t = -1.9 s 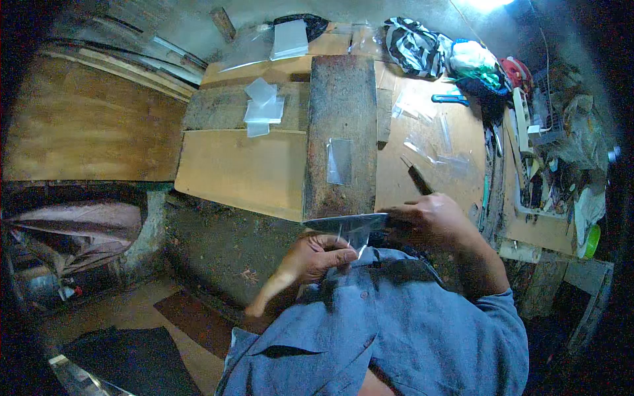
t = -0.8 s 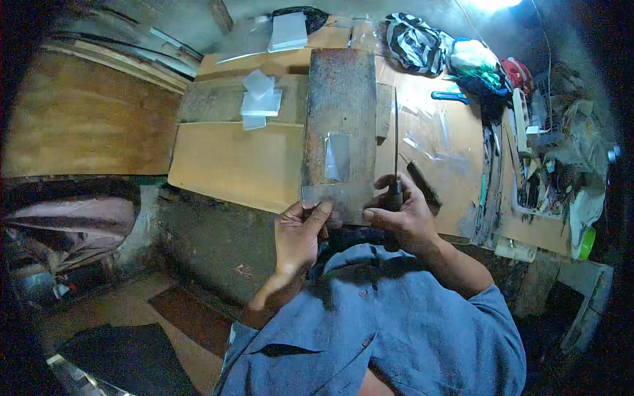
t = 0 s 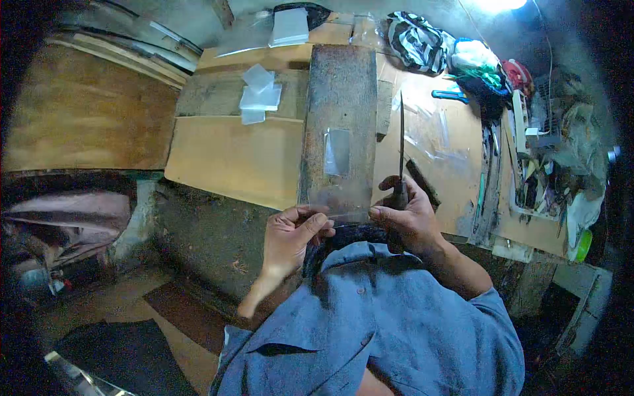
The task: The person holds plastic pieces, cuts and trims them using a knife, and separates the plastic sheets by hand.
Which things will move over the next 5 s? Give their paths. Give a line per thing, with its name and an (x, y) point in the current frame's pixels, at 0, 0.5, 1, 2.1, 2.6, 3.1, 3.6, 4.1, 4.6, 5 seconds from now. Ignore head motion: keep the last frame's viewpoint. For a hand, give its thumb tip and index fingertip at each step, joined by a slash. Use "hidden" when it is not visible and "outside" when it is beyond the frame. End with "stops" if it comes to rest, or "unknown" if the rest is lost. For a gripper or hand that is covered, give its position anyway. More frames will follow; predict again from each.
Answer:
large kitchen knife with dark handle: (401, 165) (367, 188) (351, 185) (360, 217) (372, 208) (347, 220) (380, 145) (354, 138) (343, 104) (363, 92)
clear plastic sleeve: (345, 212) (328, 217) (321, 217) (294, 218) (308, 214) (327, 221) (327, 220) (331, 200) (333, 151) (337, 153)
left hand: (319, 214)/(323, 210) (311, 238)/(314, 235) (320, 243)/(320, 238) (285, 221)/(287, 209) (302, 222)/(302, 215) (338, 242)/(338, 239) (335, 242)/(335, 242) (337, 230)/(336, 214) (327, 207)/(326, 197) (317, 213)/(314, 204)
right hand: (373, 210)/(382, 189) (348, 213)/(354, 188) (335, 216)/(339, 194) (394, 235)/(397, 223) (405, 227)/(404, 212) (382, 235)/(380, 223) (386, 194)/(382, 177) (343, 189)/(348, 172) (340, 137)/(350, 128) (359, 125)/(372, 116)

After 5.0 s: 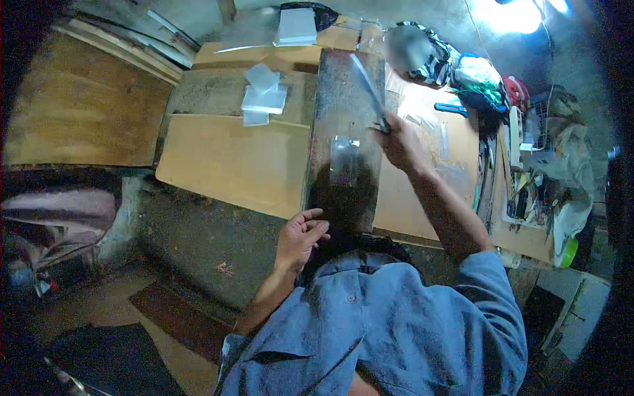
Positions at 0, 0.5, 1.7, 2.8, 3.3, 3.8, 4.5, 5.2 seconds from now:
large kitchen knife with dark handle: (375, 103) (470, 126) (478, 141) (419, 188) (414, 186) (432, 173) (429, 161) (435, 155)
clear plastic sleeve: hidden hidden (454, 158) (375, 216) (372, 226) (366, 225) (347, 225) (341, 221)
left hand: (326, 223)/(321, 213) (329, 224)/(323, 213) (345, 231)/(339, 218) (361, 215)/(346, 188) (353, 226)/(355, 222) (338, 223)/(340, 227) (308, 220)/(314, 217) (296, 222)/(301, 212)
right hand: (370, 135)/(383, 127) (457, 144)/(460, 147) (462, 147)/(463, 147) (408, 226)/(397, 218) (396, 240)/(395, 211) (392, 222)/(402, 193) (376, 217)/(388, 184) (377, 204)/(390, 173)

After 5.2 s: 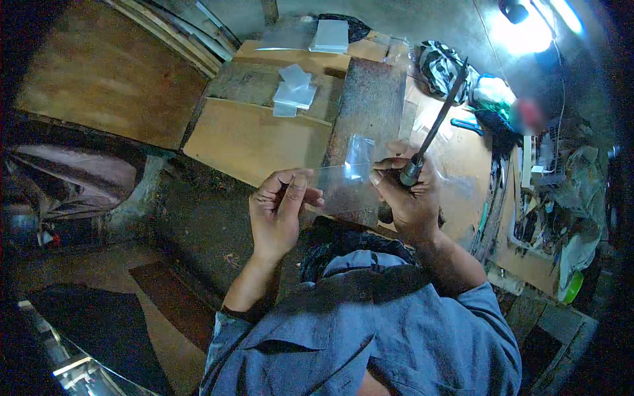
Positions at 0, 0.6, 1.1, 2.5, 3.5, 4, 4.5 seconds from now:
large kitchen knife with dark handle: (430, 137) (406, 185) (413, 178) (389, 217) (399, 203) (411, 187) (412, 164)
clear plastic sleeve: (343, 186) (368, 217) (372, 227) (350, 208) (366, 201) (368, 205) (369, 198)
left hand: (303, 180)/(310, 174) (361, 218)/(360, 223) (365, 222)/(364, 223) (348, 207)/(347, 203) (367, 214)/(366, 210) (358, 203)/(358, 203) (363, 223)/(364, 222)
right hand: (376, 175)/(390, 150) (384, 226)/(387, 204) (392, 221)/(394, 198) (412, 238)/(412, 221) (385, 225)/(384, 207) (382, 210)/(391, 189) (390, 206)/(398, 183)

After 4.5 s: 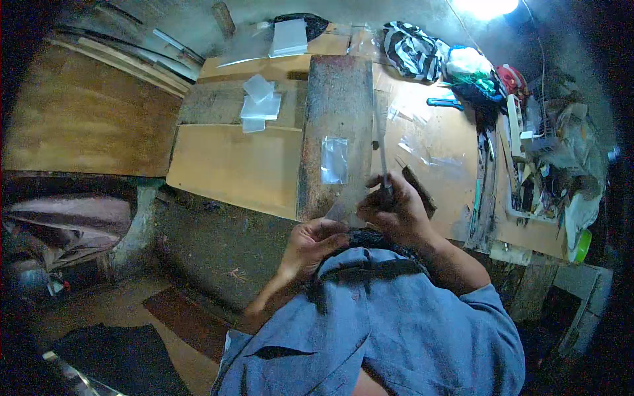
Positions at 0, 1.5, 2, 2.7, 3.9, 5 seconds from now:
large kitchen knife with dark handle: (383, 163) (347, 207) (354, 204) (346, 216) (356, 181) (360, 109)
clear plastic sleeve: (345, 206) (295, 215) (288, 215) (319, 229) (322, 212) (335, 158)
left hand: (343, 232)/(344, 231) (278, 218)/(282, 219) (272, 218)/(278, 221) (324, 244)/(327, 237) (329, 237)/(330, 234) (320, 217)/(321, 214)
right hand: (367, 212)/(372, 185) (376, 230)/(373, 210) (379, 231)/(376, 212) (373, 237)/(374, 216) (347, 218)/(344, 201) (355, 139)/(364, 130)

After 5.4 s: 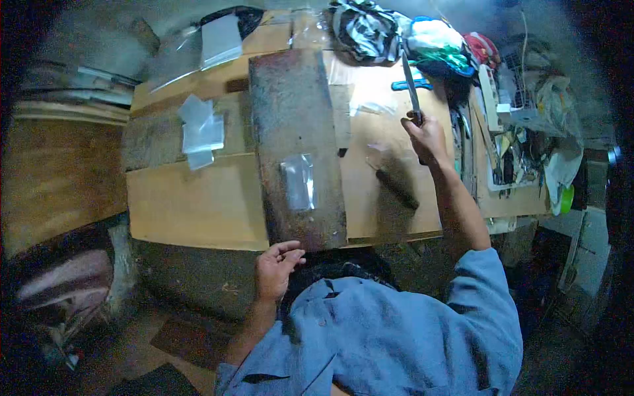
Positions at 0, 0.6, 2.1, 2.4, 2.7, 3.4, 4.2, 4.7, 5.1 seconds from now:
large kitchen knife with dark handle: (413, 97) (402, 83) (396, 71) (430, 115) (366, 203) (364, 217) (417, 194) (437, 197) (431, 201)
clear plastic sheet: (373, 100) (373, 100) (385, 98) (407, 132) (348, 238) (335, 245) (374, 210) (394, 208) (399, 222)
left hand: (297, 250)/(296, 244) (313, 242)/(311, 236) (333, 268)/(328, 258) (338, 256)/(333, 243) (349, 245)/(342, 227) (327, 246)/(324, 242) (348, 223)/(344, 224) (375, 210)/(368, 206) (396, 230)/(386, 217)
right hand: (404, 120)/(410, 117) (394, 111)/(407, 107) (394, 97)/(397, 93) (414, 138)/(417, 124) (366, 246)/(366, 218) (345, 257)/(346, 239) (398, 215)/(399, 217) (419, 209)/(417, 211) (411, 213)/(409, 214)

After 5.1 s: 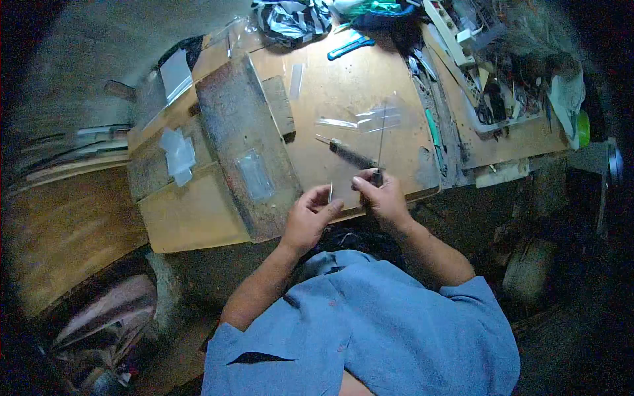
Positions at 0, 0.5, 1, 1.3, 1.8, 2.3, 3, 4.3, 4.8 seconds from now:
large kitchen knife with dark handle: (379, 160) (348, 177) (325, 194) (305, 192) (279, 202) (276, 206) (286, 199) (285, 189) (276, 162)
clear plastic sheet: (344, 191) (314, 220) (284, 232) (261, 252) (247, 260) (247, 255) (253, 246) (256, 217) (252, 193)
left hand: (337, 200)/(330, 189) (291, 223)/(297, 228) (266, 240)/(268, 241) (237, 262)/(233, 261) (215, 259)/(219, 240) (223, 255)/(235, 258) (228, 249)/(235, 252) (243, 214)/(241, 204) (237, 207)/(232, 197)
right hand: (356, 179)/(357, 181) (330, 213)/(332, 205) (307, 229)/(311, 224) (295, 218)/(292, 215) (265, 253)/(264, 227) (261, 248)/(264, 226) (271, 232)/(275, 217) (268, 220)/(274, 208) (262, 191)/(269, 181)

